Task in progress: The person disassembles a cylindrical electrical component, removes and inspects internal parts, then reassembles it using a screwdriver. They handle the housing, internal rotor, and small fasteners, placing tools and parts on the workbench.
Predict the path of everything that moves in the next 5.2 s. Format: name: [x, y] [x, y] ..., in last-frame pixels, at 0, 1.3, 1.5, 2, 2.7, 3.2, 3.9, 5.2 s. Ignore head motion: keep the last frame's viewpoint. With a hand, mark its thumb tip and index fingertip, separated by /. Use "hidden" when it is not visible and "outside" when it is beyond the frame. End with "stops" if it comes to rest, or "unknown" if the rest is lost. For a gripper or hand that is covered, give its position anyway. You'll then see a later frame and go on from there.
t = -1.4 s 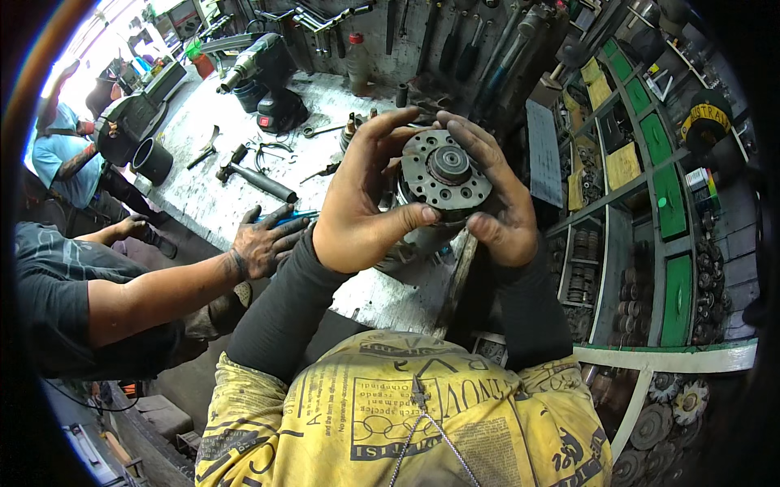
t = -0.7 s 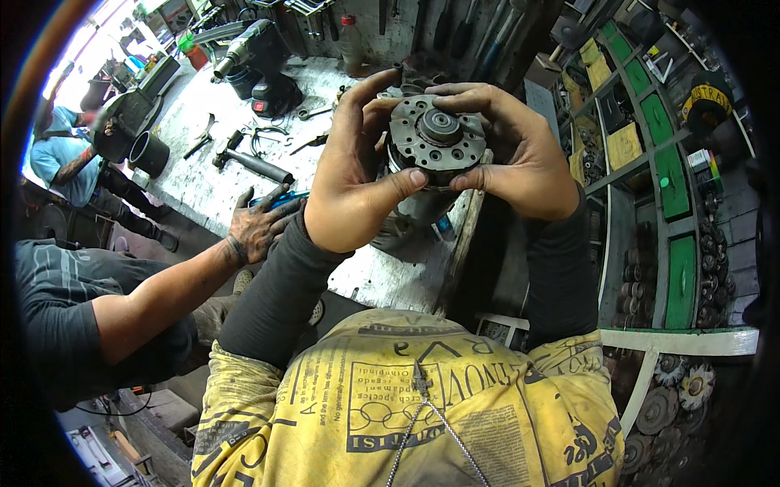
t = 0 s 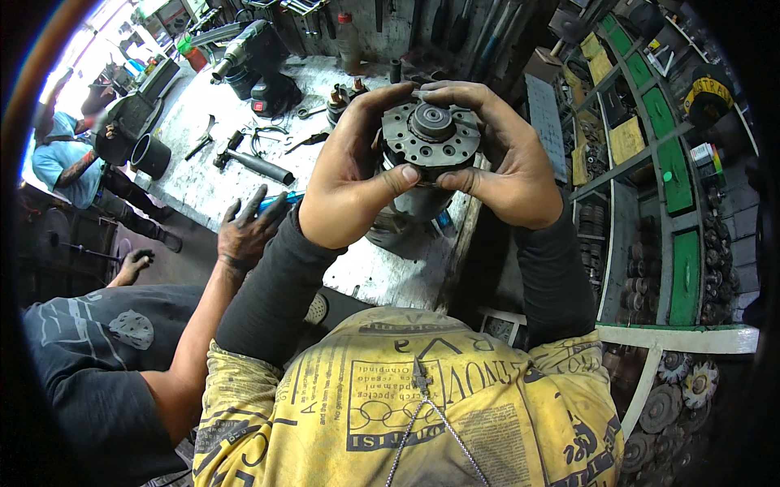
starter motor with perforated brush plate and cable: [425, 164] [418, 164] [414, 165] [408, 176] [419, 182] [422, 169] [411, 195] [417, 178]
left hand: [423, 174]/[406, 84] [384, 127]/[380, 80] [385, 127]/[370, 77] [461, 140]/[408, 82] [460, 116]/[381, 74] [496, 123]/[397, 42] [456, 139]/[401, 55] [308, 419]/[308, 424]
right hand: [431, 183]/[432, 96] [426, 198]/[427, 41] [438, 203]/[424, 51] [471, 160]/[420, 102] [461, 175]/[414, 115] [467, 162]/[416, 110] [461, 192]/[417, 139] [301, 228]/[298, 204]

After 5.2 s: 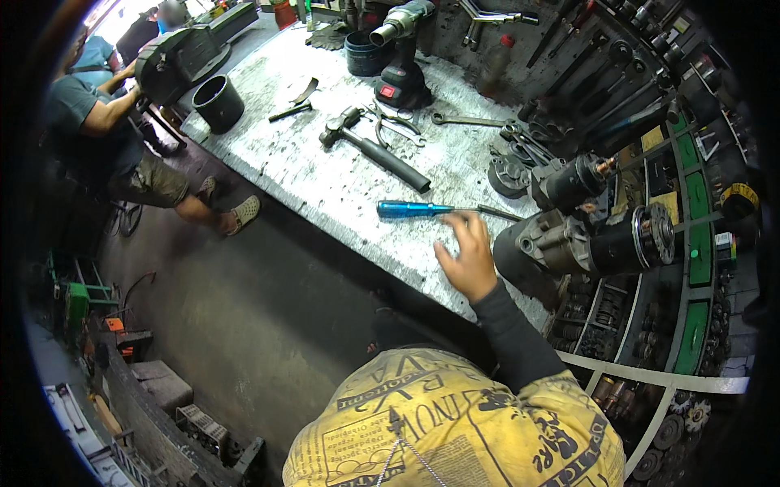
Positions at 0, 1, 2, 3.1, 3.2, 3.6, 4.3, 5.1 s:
grey metal motor end cap: [508, 177] [483, 159] [503, 296] [513, 308] [513, 307] [529, 306] stops
left hand: [334, 427]/[331, 431] [254, 219]/[266, 203] [448, 251]/[489, 237] [602, 207]/[596, 200] [614, 194]/[608, 189] [608, 177]/[604, 169] [595, 168]/[590, 155] [614, 176]/[626, 139]
right hand: [438, 246]/[443, 220] [469, 181]/[497, 143] [462, 338]/[496, 264] [498, 329]/[509, 298] [495, 326]/[506, 296] [562, 308]/[572, 288] [631, 303]/[637, 287] [613, 187]/[605, 153]

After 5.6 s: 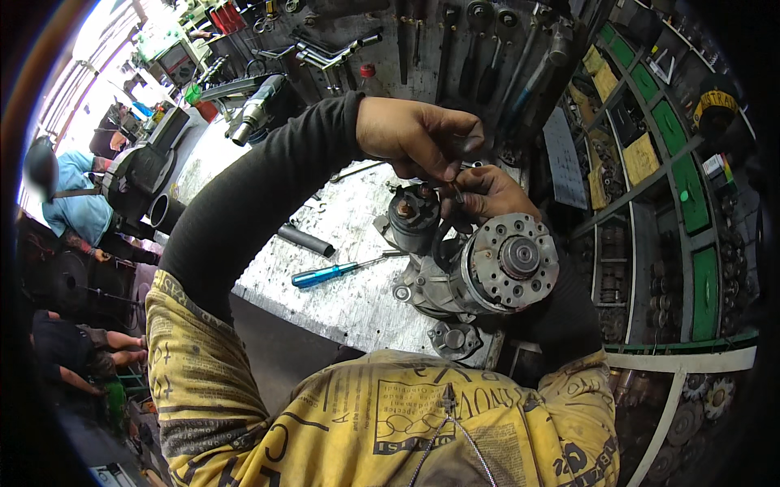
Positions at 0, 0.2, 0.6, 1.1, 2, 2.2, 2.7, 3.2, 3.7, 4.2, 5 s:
left hand: [444, 182]/[473, 156] [439, 173]/[459, 145] [413, 230]/[408, 178] [434, 241]/[407, 178] [430, 231]/[401, 200] [422, 224]/[399, 195] [415, 222]/[398, 196] [412, 224]/[390, 207] [409, 228]/[390, 211] [415, 228]/[391, 202] [418, 220]/[392, 196]
right hand: [458, 201]/[441, 195] [450, 199]/[437, 195] [440, 218]/[440, 214] [443, 227]/[445, 219] [442, 233]/[442, 214] [442, 232]/[447, 211] [439, 234]/[450, 206] [433, 235]/[444, 205] [435, 231]/[443, 208] [445, 235]/[436, 213] [439, 234]/[436, 216]

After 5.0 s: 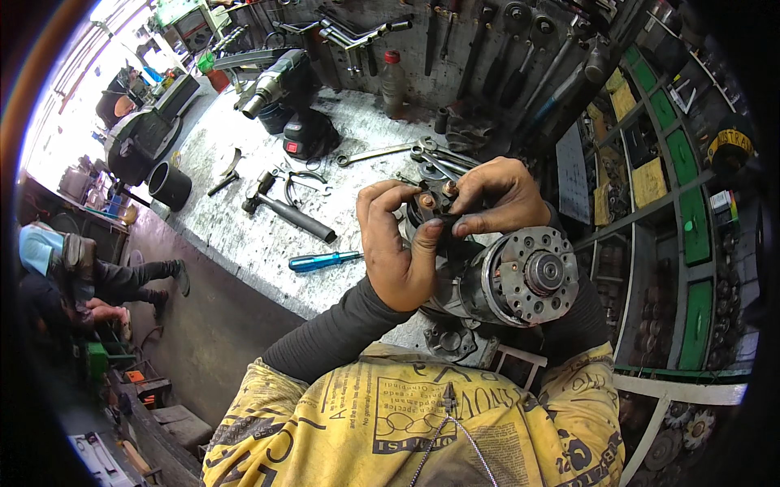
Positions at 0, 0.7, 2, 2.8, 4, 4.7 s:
left hand: [437, 218]/[412, 189] [436, 220]/[422, 187] [453, 271]/[417, 224] [417, 195]/[405, 202] [381, 239]/[375, 235] [354, 359]/[354, 349]
right hand: [455, 235]/[454, 216] [463, 238]/[464, 215] [469, 228]/[465, 205] [439, 405]/[442, 365] [430, 362]/[436, 354] [492, 376]/[496, 362]

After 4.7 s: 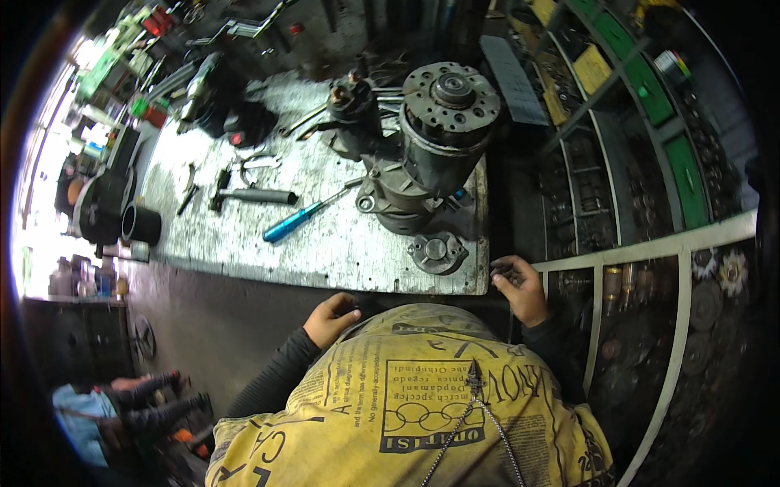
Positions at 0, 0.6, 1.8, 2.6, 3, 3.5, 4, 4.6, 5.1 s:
starter motor with perforated brush plate and cable: [433, 152] [430, 155] [430, 152] [434, 151] [437, 150] [450, 144] stops
left hand: [355, 311]/[353, 303] [379, 203]/[317, 125] [390, 186]/[373, 87] [400, 190]/[359, 85] [402, 188]/[353, 85] [405, 193]/[344, 96] [406, 194]/[347, 97] [408, 198]/[338, 97] [408, 190]/[337, 100]
right hand: [494, 277]/[493, 263] [457, 189]/[515, 54] [454, 190]/[509, 92] [456, 179]/[514, 103] [464, 177]/[518, 104] [497, 161]/[553, 111] [488, 176]/[518, 101] [483, 186]/[499, 105] [485, 191]/[500, 112]

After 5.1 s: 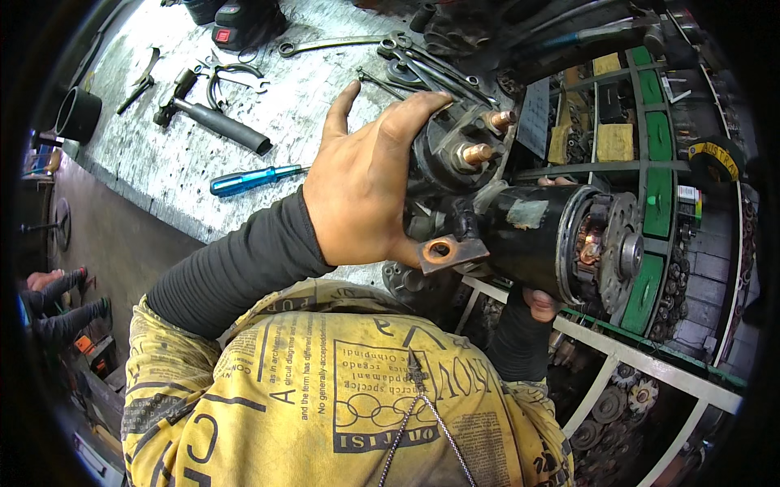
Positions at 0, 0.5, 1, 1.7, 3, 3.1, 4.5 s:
left hand: [442, 243]/[441, 92] [424, 257]/[422, 91] [415, 249]/[481, 233] [522, 110]/[516, 120] [449, 100]/[496, 126] [447, 99]/[501, 120] [489, 151]/[488, 93]
right hand: [524, 293]/[570, 199] [500, 285]/[552, 202] [511, 287]/[574, 182] [509, 287]/[567, 177] [517, 303]/[569, 183] [515, 302]/[570, 183] [477, 172]/[488, 147]

